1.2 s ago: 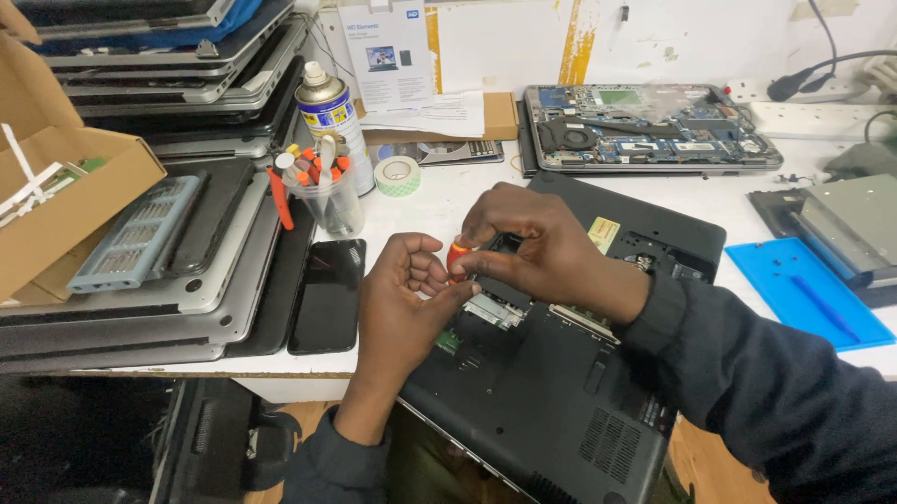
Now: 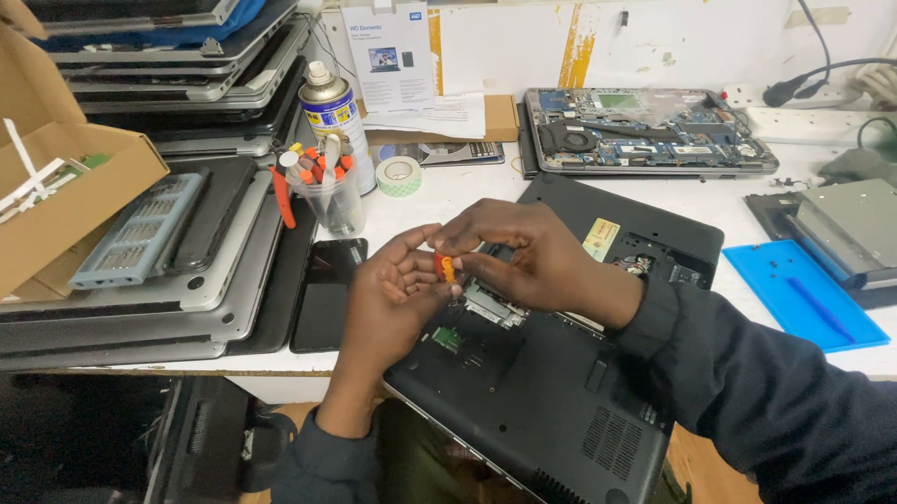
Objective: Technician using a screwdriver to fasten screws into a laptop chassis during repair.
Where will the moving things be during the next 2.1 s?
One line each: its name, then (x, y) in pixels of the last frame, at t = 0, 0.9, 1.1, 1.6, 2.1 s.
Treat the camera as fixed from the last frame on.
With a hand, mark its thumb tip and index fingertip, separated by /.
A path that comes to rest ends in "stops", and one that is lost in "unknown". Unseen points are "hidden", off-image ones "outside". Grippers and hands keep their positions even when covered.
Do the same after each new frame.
left hand: (460, 290)/(439, 227) (464, 293)/(436, 225) (463, 298)/(430, 224) (461, 298)/(435, 227) (438, 326)/(385, 276)

